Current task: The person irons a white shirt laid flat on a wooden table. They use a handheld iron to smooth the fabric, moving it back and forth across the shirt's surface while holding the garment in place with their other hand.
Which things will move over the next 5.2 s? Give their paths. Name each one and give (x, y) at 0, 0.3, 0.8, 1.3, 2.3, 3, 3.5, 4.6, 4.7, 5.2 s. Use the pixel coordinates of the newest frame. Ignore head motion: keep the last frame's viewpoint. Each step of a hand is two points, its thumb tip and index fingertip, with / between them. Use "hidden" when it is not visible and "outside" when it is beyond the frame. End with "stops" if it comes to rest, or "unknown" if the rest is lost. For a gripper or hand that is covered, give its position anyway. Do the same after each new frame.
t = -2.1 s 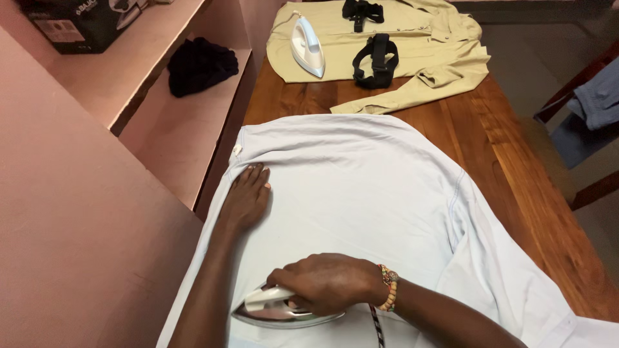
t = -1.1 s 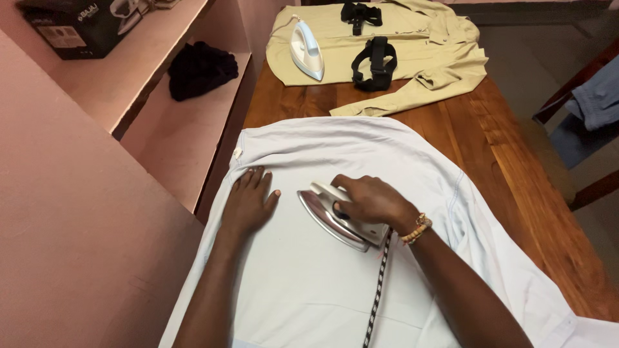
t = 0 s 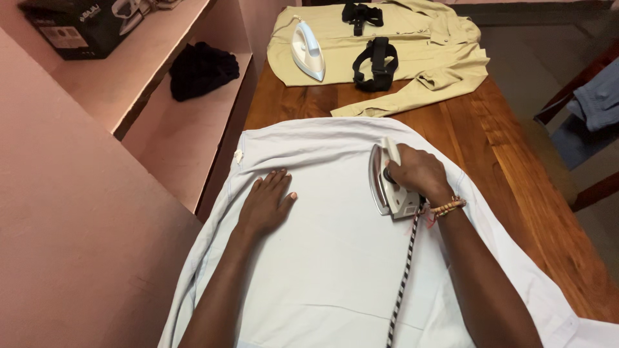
white and chrome iron with striped cord: (392, 181) (358, 215) (311, 286) (325, 261) (348, 226) (372, 212) (390, 198) (326, 285) (319, 290) (303, 279)
left hand: (294, 194)/(287, 175) (294, 195)/(288, 174) (284, 188)/(286, 177) stops
right hand: (389, 164)/(396, 164) (350, 199)/(355, 181) (304, 272)/(290, 237) (316, 248)/(310, 222) (339, 211)/(341, 187) (367, 194)/(368, 170) (388, 178)/(388, 155) (328, 273)/(313, 256) (321, 281)/(308, 267) (297, 269)/(297, 258)

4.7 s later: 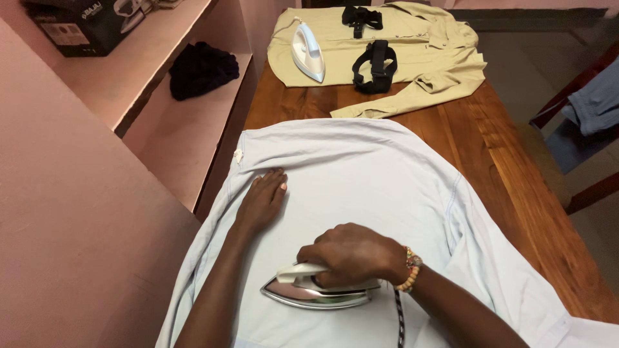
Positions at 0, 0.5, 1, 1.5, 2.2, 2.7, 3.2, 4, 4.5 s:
white and chrome iron with striped cord: (318, 287) (302, 276) (321, 264) (343, 234) (356, 201) (378, 185) (391, 187) (443, 260) (455, 280)
white shirt: (351, 242) (351, 242) (351, 242) (351, 242) (351, 242) (351, 242) (348, 246) (361, 285) (362, 295)
left hand: (283, 186)/(285, 176) (281, 186)/(284, 176) (283, 187)/(285, 175) (295, 199)/(286, 177) (294, 199)/(286, 177) (294, 200)/(286, 178) (297, 204)/(288, 182) (333, 298)/(315, 256) (333, 310)/(316, 272)
right hand: (321, 277)/(307, 264) (296, 266)/(296, 255) (310, 258)/(324, 255) (332, 222)/(346, 220) (344, 186)/(360, 186) (367, 166)/(382, 168) (381, 168)/(396, 169) (441, 250)/(447, 251) (449, 265)/(458, 268)

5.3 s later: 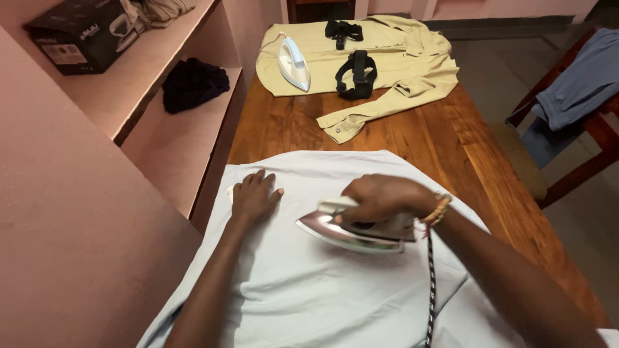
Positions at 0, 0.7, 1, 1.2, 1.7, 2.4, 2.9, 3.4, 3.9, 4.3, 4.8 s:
white and chrome iron with striped cord: (356, 228) (307, 248) (314, 228) (329, 207) (369, 190) (350, 197) (291, 289) (290, 269) (326, 221) (356, 199) (386, 182)
white shirt: (343, 269) (343, 263) (341, 262) (340, 261) (341, 249) (337, 244) stops
left hand: (279, 192)/(271, 175) (270, 190)/(264, 174) (268, 192)/(268, 190) (278, 199)/(267, 196) (268, 197)/(268, 182) (263, 195)/(263, 192) (262, 195)/(261, 181) (262, 195)/(260, 179) (263, 196)/(259, 179) stops
right hand: (338, 222)/(353, 216) (291, 247)/(305, 238) (303, 217)/(313, 214) (320, 195)/(328, 193) (359, 170)/(373, 173) (336, 184)/(351, 181) (281, 285)/(286, 277) (279, 264)/(290, 257) (316, 207)/(327, 208) (352, 185)/(360, 184) (380, 163)/(392, 166)

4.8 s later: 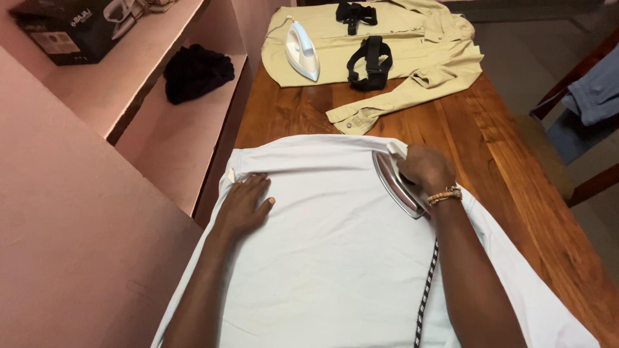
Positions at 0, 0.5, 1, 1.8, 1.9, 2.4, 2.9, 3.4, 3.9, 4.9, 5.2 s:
white and chrome iron with striped cord: (402, 181) (388, 182) (296, 299) (286, 283) (297, 275) (326, 235) (366, 203) (397, 182) (383, 184) (283, 321) (300, 281)
right hand: (397, 161)/(408, 164) (376, 168)/(389, 165) (288, 294)/(291, 278) (281, 276)/(282, 268) (290, 267)/(295, 261) (320, 226)/(320, 218) (365, 191)/(364, 185) (392, 163)/(399, 157) (373, 168)/(382, 162) (278, 323)/(272, 305) (297, 278)/(293, 266)

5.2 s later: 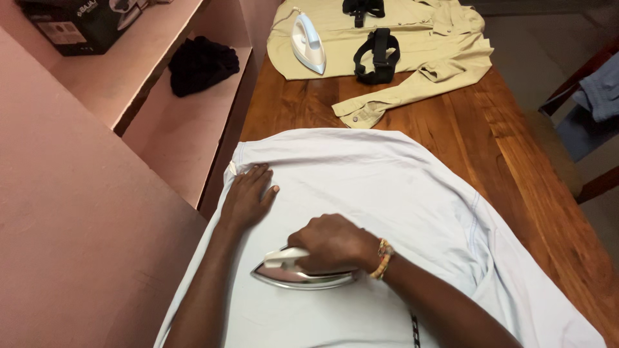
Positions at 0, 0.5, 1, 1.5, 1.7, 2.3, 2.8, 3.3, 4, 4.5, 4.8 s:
white and chrome iron with striped cord: (305, 269) (333, 230) (361, 202) (375, 187) (386, 180) (401, 168) (401, 168) (348, 203) (297, 322) (283, 318) (299, 279)
left hand: (276, 188)/(269, 171) (276, 188)/(270, 171) (276, 188)/(269, 171) (275, 188)/(269, 172) (277, 189)/(274, 175) (303, 200)/(299, 183) (296, 203)/(288, 179) (291, 197)/(288, 177) (281, 188)/(283, 175) (279, 186)/(282, 174) (277, 185)/(281, 174)
right hand: (301, 266)/(297, 254) (331, 226)/(330, 215) (361, 191)/(360, 186) (375, 175)/(376, 172) (389, 165)/(390, 159) (408, 150)/(410, 142) (403, 149)/(409, 143) (332, 188)/(348, 186) (276, 331)/(291, 308) (273, 317)/(272, 297) (288, 275)/(295, 260)

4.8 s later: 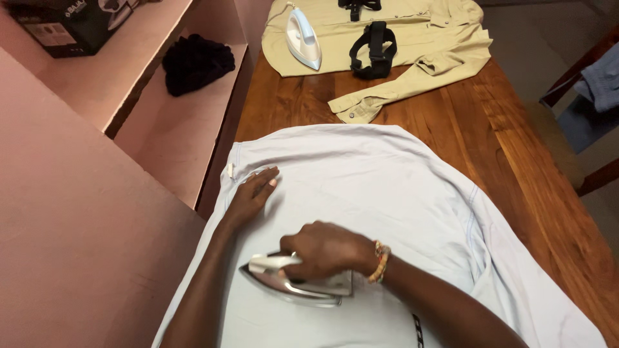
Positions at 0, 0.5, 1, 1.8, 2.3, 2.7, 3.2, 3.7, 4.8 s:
white and chrome iron with striped cord: (297, 279) (315, 241) (328, 217) (359, 198) (371, 189) (384, 183) (406, 168) (384, 178) (305, 208)
left hand: (274, 183)/(278, 172) (273, 181)/(278, 171) (277, 185)/(277, 171) (280, 190)/(277, 175) (281, 190)/(277, 176) (281, 193)/(278, 177) (285, 201)/(280, 179) (282, 190)/(282, 178) (311, 196)/(307, 177)
right hand: (285, 276)/(293, 260) (305, 229)/(313, 220) (310, 201)/(316, 190) (347, 182)/(353, 170) (361, 172)/(365, 163) (375, 163)/(384, 150) (399, 144)/(401, 143) (365, 153)/(375, 146) (307, 174)/(318, 154)

